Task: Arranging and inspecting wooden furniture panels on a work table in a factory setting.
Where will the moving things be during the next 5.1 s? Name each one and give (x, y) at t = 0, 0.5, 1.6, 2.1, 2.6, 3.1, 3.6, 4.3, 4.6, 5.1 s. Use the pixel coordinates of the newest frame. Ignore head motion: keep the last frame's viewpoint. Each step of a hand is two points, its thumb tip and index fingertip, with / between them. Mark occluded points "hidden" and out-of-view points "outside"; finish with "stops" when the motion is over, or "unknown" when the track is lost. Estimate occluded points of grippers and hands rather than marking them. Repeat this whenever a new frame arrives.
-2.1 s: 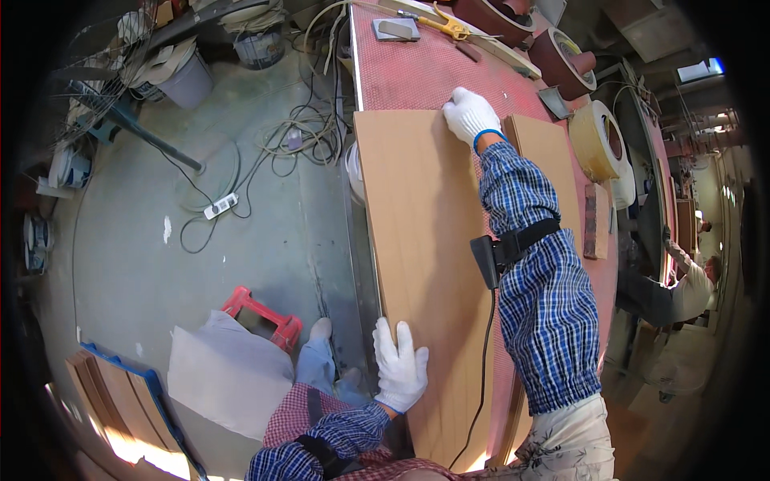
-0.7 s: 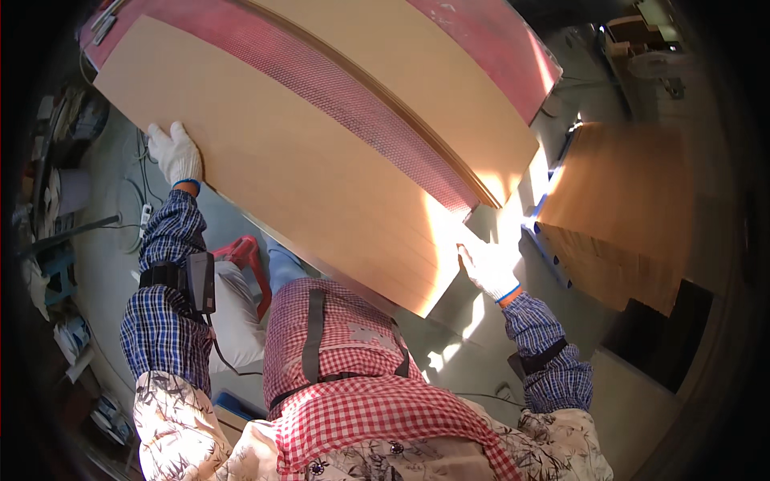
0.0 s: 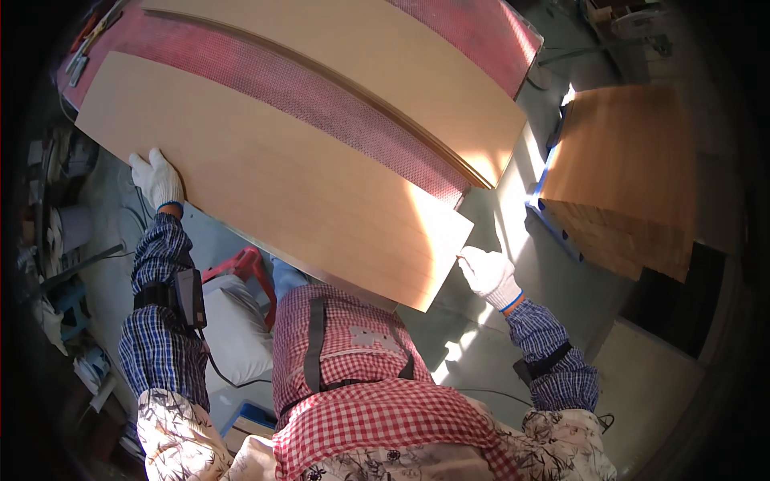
small piece of sandpaper: (461, 257) (411, 226) (169, 68) (168, 62) (168, 57) (335, 158) (452, 252) (433, 268) (433, 270) (369, 229)
left hand: (152, 150)/(138, 155) (163, 152)/(146, 155) (227, 151)/(193, 153) (245, 146)/(208, 145) (223, 140)/(191, 143) (179, 141)/(156, 147) (146, 146)/(135, 150) (140, 150)/(132, 155) (141, 151)/(135, 156) (150, 152)/(139, 157)
right hand: (464, 263)/(462, 255) (419, 228)/(423, 228) (168, 66)/(178, 59) (134, 46)/(142, 39) (168, 57)/(178, 49) (339, 162)/(344, 155) (459, 261)/(459, 258) (438, 276)/(436, 268) (437, 278)/(434, 268) (378, 238)/(384, 239)

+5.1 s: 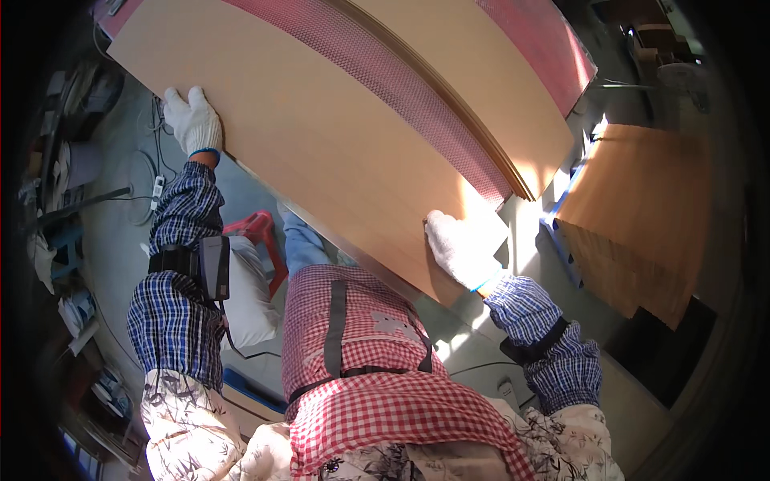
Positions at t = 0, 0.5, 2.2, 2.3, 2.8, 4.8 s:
small piece of sandpaper: (426, 221) (367, 140) (260, 25) (293, 51) (477, 243) (359, 157)
left hand: (194, 89)/(178, 92) (221, 97)/(192, 103) (278, 99)/(235, 98) (262, 95)/(221, 96) (209, 82)/(182, 87) (233, 104)/(206, 107)
right hand: (434, 231)/(440, 233) (370, 146)/(383, 144) (259, 26)/(271, 20) (295, 55)/(304, 49) (486, 245)/(492, 246) (363, 162)/(378, 160)

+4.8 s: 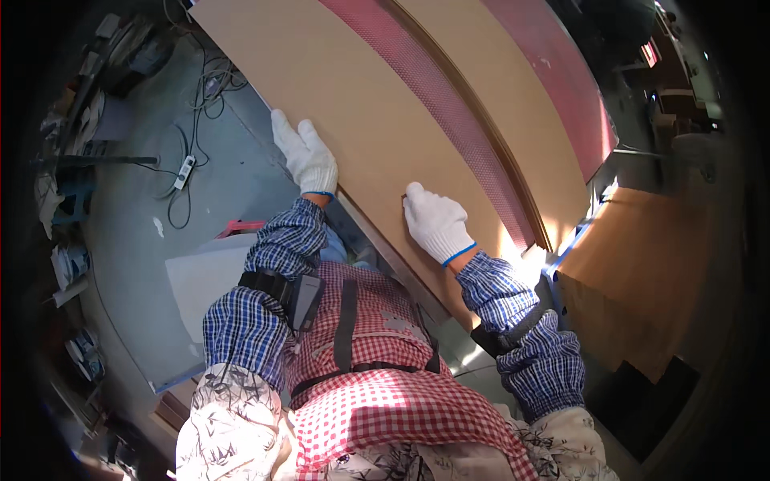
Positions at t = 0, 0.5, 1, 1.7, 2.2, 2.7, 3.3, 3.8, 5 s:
long light-brown wooden panel: (367, 132) (367, 132) (367, 132) (367, 132) (373, 140) (357, 128) (355, 129) (369, 101) (369, 101)
small piece of sandpaper: (404, 197) (309, 53) (318, 58) (330, 65) (467, 281) (464, 297) (437, 268) (375, 175) hidden
left hand: (303, 123)/(273, 116) (354, 148)/(319, 135) (388, 169)/(348, 147) (357, 146)/(322, 130) (290, 112)/(259, 101) (278, 108)/(258, 87) (280, 115)/(257, 93) (321, 139)/(288, 116) (384, 175)/(346, 143)
right hand: (408, 202)/(420, 203) (308, 55)/(321, 53) outside (330, 67)/(342, 63) (471, 283)/(476, 283) (466, 305)/(468, 302) (439, 272)/(446, 276) (376, 177)/(389, 177) outside

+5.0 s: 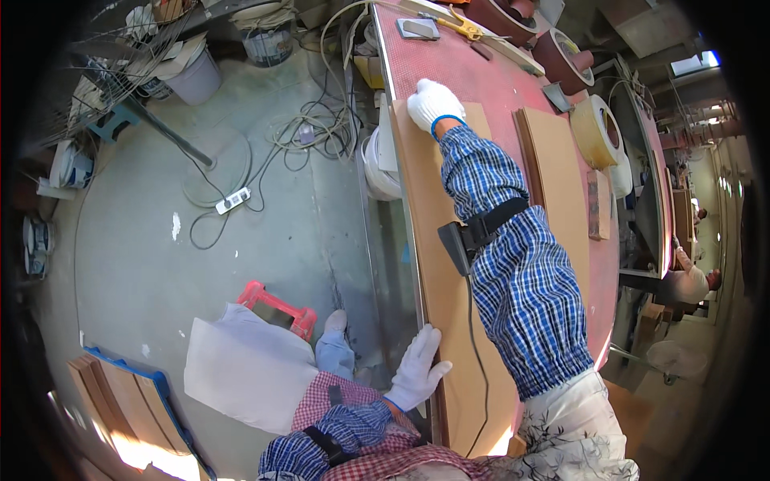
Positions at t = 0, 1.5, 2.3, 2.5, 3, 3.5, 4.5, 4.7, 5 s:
long light-brown wooden panel: (463, 271) (439, 300) (436, 266) (451, 267) (506, 305) (536, 281) (526, 268) (524, 272) (530, 268)
small piece of sandpaper: hidden (473, 400) (476, 371) (477, 363) (501, 473) outside outside outside (465, 448)
left hand: (448, 365)/(436, 331) (403, 295)/(398, 301) (414, 316)/(409, 324) (435, 325)/(424, 330) (493, 328)/(492, 328) (532, 269)/(531, 272) (524, 240)/(521, 245) (521, 248)/(512, 253) (513, 273)/(498, 270)
right hand: (416, 97)/(420, 94) (470, 405)/(472, 403) (469, 357)/(478, 355) (476, 369)/(487, 358) (503, 480)/(502, 476) outside outside outside (465, 454)/(463, 452)

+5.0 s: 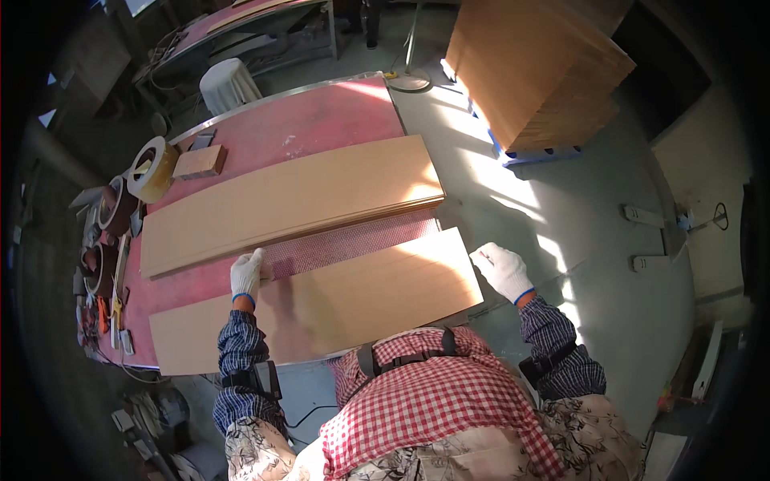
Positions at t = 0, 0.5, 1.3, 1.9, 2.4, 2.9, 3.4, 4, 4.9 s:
small piece of sandpaper: (474, 256) (452, 237) (443, 247) (340, 277) (237, 297) (170, 310) (166, 309) (334, 275) (467, 253)
left hand: (258, 249)/(262, 259) (286, 360)/(249, 351) (290, 361)/(253, 353) (309, 356)/(264, 350) (340, 345)/(293, 336) (350, 341)/(306, 329) (347, 340)/(302, 330) (323, 355)/(278, 343) (293, 368)/(252, 352)
right hand: (481, 256)/(482, 255) (457, 240)/(457, 237) (446, 248)/(441, 245) (344, 277)/(346, 271) (237, 298)/(241, 290) (170, 313)/(171, 305) (167, 311)/(167, 303) (337, 275)/(340, 267) (470, 256)/(471, 250)

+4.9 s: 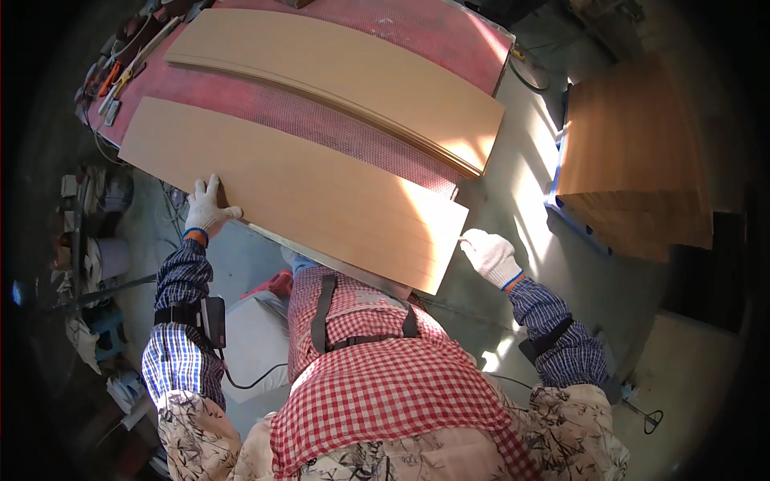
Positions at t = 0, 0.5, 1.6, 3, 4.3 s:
small piece of sandpaper: (462, 240) (452, 238) (248, 131) (329, 157) (446, 239)
left hand: (235, 214)/(213, 175) (241, 216)/(218, 177) (292, 222)/(267, 187) (281, 215)/(255, 181) (237, 205)/(213, 190)
right hand: (463, 246)/(467, 242) (456, 241)/(454, 235) (247, 133)/(257, 129) (329, 157)/(338, 151) (447, 243)/(446, 239)

